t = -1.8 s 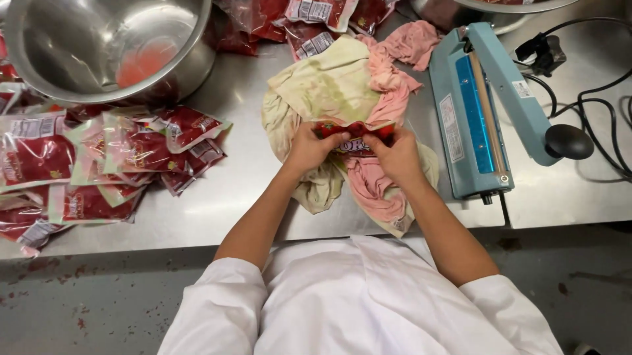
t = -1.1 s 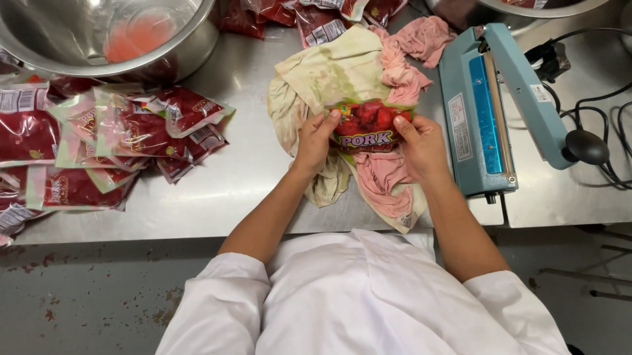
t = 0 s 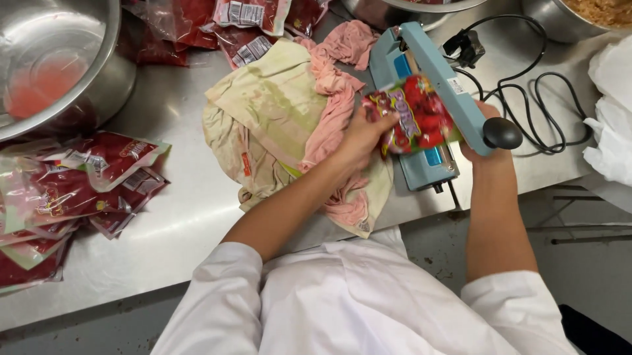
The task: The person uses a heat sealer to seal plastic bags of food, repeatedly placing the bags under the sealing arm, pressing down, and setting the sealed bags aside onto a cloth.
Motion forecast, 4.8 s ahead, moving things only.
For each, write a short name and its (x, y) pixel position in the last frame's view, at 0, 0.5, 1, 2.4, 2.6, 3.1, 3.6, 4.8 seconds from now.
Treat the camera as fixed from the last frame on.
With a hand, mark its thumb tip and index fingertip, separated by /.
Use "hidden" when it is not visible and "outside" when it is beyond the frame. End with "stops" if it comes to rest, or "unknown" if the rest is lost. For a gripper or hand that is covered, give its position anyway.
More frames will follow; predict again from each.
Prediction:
red pork tocino pouch: (412, 115) (399, 104) (397, 106) (365, 118) (342, 130) (273, 124) (293, 127) (292, 125)
left hand: (399, 116)/(385, 105) (388, 102)/(374, 96) (383, 102)/(374, 102) (345, 125)/(339, 105) (322, 137)/(312, 111) (214, 132)/(235, 113) (292, 123)/(291, 96) (287, 121)/(288, 95)
right hand: (463, 100)/(466, 114) (476, 123)/(471, 115) (466, 141)/(459, 128) (484, 108)/(482, 92) (392, 138)/(402, 116) (331, 139)/(313, 134) (335, 170)/(319, 165) (328, 156)/(323, 136)

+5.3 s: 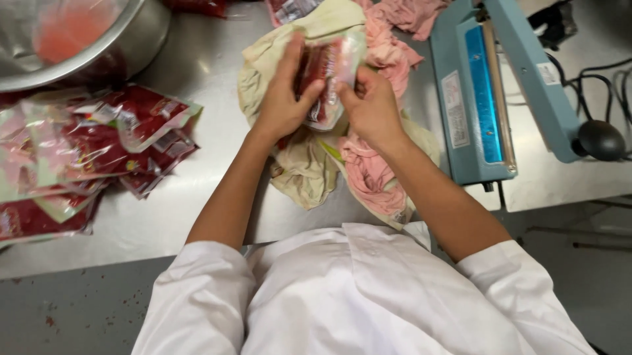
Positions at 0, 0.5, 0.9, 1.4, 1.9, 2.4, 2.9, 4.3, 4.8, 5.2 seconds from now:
red pork tocino pouch: (327, 79) (350, 121) (329, 116) (330, 114) (327, 117) (326, 116) (321, 109) stops
left hand: (322, 81)/(301, 34) (338, 111)/(340, 98) (302, 100)/(307, 98) (306, 102)/(308, 102) (296, 99)/(300, 100) (287, 99)/(290, 100) (283, 97)/(288, 97) (283, 100)/(286, 96) (283, 99)/(287, 93) (288, 98)/(292, 90)
right hand: (337, 83)/(345, 91) (365, 130)/(372, 107) (364, 109)/(363, 107) (372, 111)/(370, 118) (365, 106)/(366, 110) (405, 109)/(404, 90) (390, 117)/(390, 110) (492, 205)/(492, 204) (490, 188)/(489, 190) (495, 187)/(476, 195)

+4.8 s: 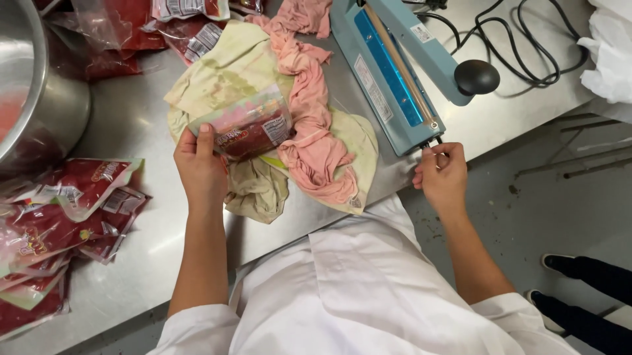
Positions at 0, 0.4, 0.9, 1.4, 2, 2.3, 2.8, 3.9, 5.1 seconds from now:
red pork tocino pouch: (245, 124) (245, 125) (244, 126) (246, 132) (235, 135) (365, 153) (376, 70) (366, 74) (369, 73)
left hand: (209, 128)/(211, 121) (211, 126)/(213, 117) (205, 126)/(210, 123) (207, 130)/(217, 138) (188, 141)/(177, 105) (331, 156)/(341, 138) (368, 62)/(355, 60) (355, 66)/(351, 73) (353, 67)/(347, 73)
right hand: (429, 149)/(430, 152) (433, 147)/(420, 160) (435, 157)/(443, 160) (258, 97)/(266, 105) (250, 121)/(271, 131) (394, 133)/(397, 142) (406, 58)/(435, 66) (444, 99)/(441, 83) (446, 99)/(442, 85)

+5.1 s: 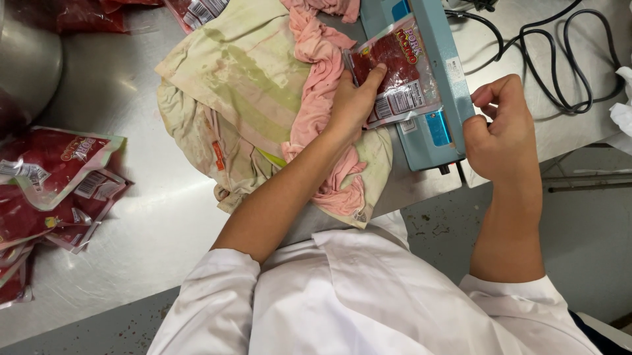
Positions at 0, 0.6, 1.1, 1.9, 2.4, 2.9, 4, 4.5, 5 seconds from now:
red pork tocino pouch: (397, 73) (397, 73) (399, 71) (289, 114) (261, 123) (264, 123) (267, 123) (266, 127) (275, 125)
left hand: (382, 65)/(371, 67) (382, 64)/(372, 68) (390, 61)/(376, 60) (258, 110)/(250, 86) (231, 115)/(226, 99) (234, 114)/(230, 92) (239, 126)/(235, 90) (280, 125)/(260, 114) (261, 117)/(271, 117)
right hand: (483, 122)/(482, 104) (481, 122)/(483, 106) (489, 100)/(493, 91) (336, 115)/(342, 118) (304, 120)/(308, 122) (305, 121)/(307, 126) (301, 123)/(320, 125) (272, 105)/(277, 115) (291, 110)/(293, 121)

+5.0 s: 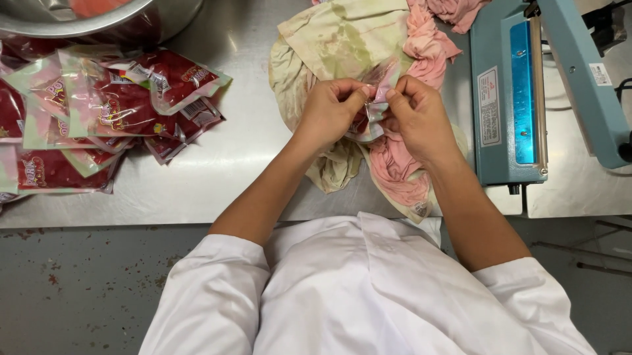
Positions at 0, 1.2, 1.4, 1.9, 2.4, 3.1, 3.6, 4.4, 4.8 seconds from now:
red pork tocino pouch: (373, 102) (389, 98) (390, 96) (359, 77) (362, 83) (360, 98) (364, 92) (354, 94) (452, 160)
left hand: (367, 90)/(375, 93) (383, 96)/(395, 96) (369, 98)/(396, 88) (333, 37)/(328, 40) (326, 61)/(318, 72) (316, 86)/(318, 90) (350, 83)/(347, 79) (342, 80)/(337, 80) (428, 154)/(435, 137)
right hand: (390, 93)/(389, 103) (397, 95)/(392, 93) (402, 99)/(407, 92) (383, 98)/(387, 98) (407, 63)/(405, 70) (404, 84)/(398, 92) (406, 78)/(403, 86) (367, 82)/(378, 91) (491, 155)/(487, 164)

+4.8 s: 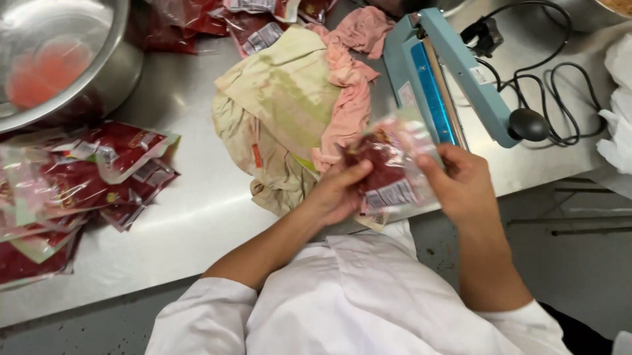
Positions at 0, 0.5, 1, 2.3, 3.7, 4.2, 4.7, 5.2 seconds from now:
red pork tocino pouch: (391, 168) (428, 104) (428, 99) (416, 102) (415, 102) (416, 103) (415, 100) (390, 95)
teal heat sealer with hinged arm: (439, 91) (439, 91) (439, 91) (439, 104) (439, 103) (440, 103) (439, 101) (447, 94)
left hand: (370, 166)/(375, 151) (425, 96)/(403, 96) (436, 94)/(396, 94) (409, 90)/(399, 96) (404, 89)/(397, 92) (409, 92)/(409, 95) (415, 94)/(412, 95) (383, 93)/(379, 83)
right hand: (419, 157)/(420, 165) (475, 88)/(486, 103) (595, 42)/(563, 48) (496, 137)/(487, 120) (496, 139)/(488, 120) (497, 138)/(488, 120) (496, 132)/(491, 116) (520, 85)/(523, 69)

